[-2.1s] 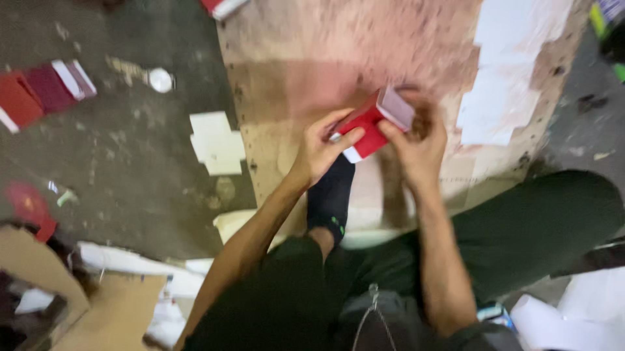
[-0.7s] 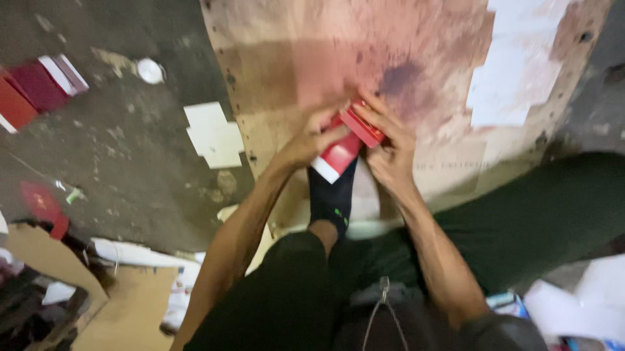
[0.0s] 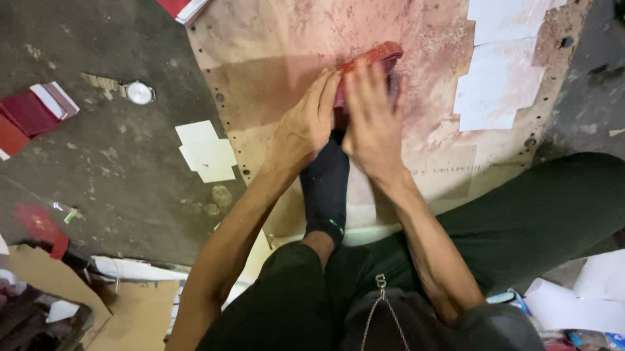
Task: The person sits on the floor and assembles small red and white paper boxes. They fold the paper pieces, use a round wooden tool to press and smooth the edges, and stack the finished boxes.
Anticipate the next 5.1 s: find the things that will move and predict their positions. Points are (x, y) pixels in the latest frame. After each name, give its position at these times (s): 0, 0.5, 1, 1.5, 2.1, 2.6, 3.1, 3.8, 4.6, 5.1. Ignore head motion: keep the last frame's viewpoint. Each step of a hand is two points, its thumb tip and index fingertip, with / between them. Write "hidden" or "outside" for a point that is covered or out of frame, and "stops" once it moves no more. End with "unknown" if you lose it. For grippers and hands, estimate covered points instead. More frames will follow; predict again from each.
stack of red and white paper box blanks: (371, 64) (368, 76) (415, 29) (433, 9) (435, 23) (433, 32) (436, 24) (449, 11) (433, 26) (436, 32)
round wooden-handled black brush: outside outside outside outside outside outside outside outside (516, 37) (505, 35)
left hand: (327, 109)/(337, 73) (326, 105)/(340, 73) (416, 29)/(419, 6) (399, 25)/outside (408, 58)/(428, 25) (411, 55)/(427, 22) (411, 59)/(425, 18) (412, 57)/(425, 15) (413, 59)/outside (420, 60)/outside
right hand: (364, 110)/(368, 61) (417, 63)/(449, 18) (392, 56)/outside (392, 46)/outside (438, 45)/outside (431, 50)/outside (521, 34)/outside outside (476, 27)/outside (484, 26)/outside

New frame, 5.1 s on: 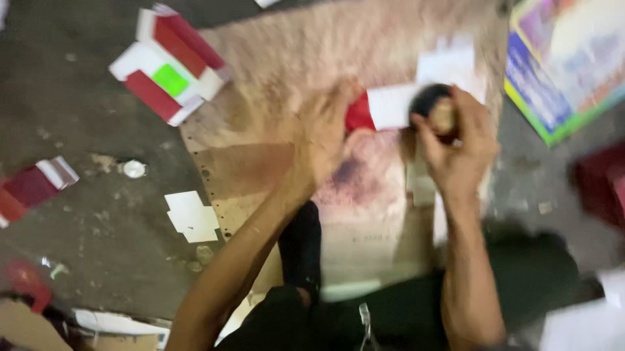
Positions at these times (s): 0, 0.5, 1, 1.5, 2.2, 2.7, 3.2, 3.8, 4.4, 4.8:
stack of red and white paper box blanks: (379, 108) (369, 99) (353, 109) (372, 97) (369, 97) (376, 95) (383, 100) (386, 105) (386, 106) (454, 168)
round wooden-handled black brush: (436, 112) (450, 125) (382, 69) (451, 64) (422, 82) (437, 114) (570, 71) stops
left hand: (368, 129)/(350, 77) (366, 123)/(351, 75) (363, 124)/(345, 72) (360, 128)/(333, 73) (370, 123)/(347, 68) (370, 121)/(341, 62) (362, 120)/(358, 104) (359, 119)/(354, 92) (357, 118)/(354, 91) (420, 154)/(425, 137)
right hand: (418, 105)/(454, 75) (431, 115)/(454, 75) (383, 106)/(410, 69) (430, 95)/(460, 62) (432, 83)/(472, 59) (418, 112)/(467, 89) (539, 82)/(576, 51) (383, 156)/(391, 114) (361, 175)/(387, 145) (436, 192)/(455, 183)

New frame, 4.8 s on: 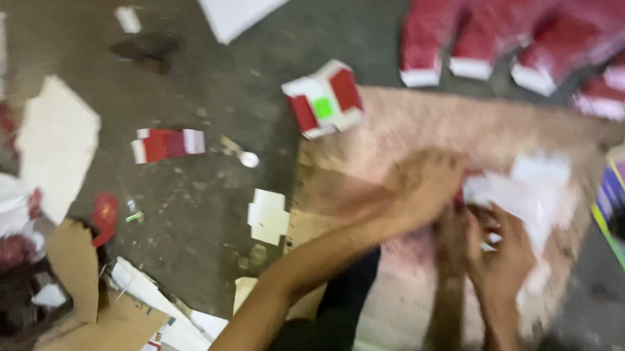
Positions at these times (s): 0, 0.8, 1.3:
stack of red and white paper box blanks: (483, 189) (419, 158) (438, 119)
single red and white paper box blank: hidden (402, 150) (315, 146)
left hand: (452, 175)/(456, 160) (382, 161)/(379, 148) (411, 139)/(416, 106)
right hand: (467, 209)/(486, 202) (415, 180)/(469, 126) (434, 158)/(471, 106)

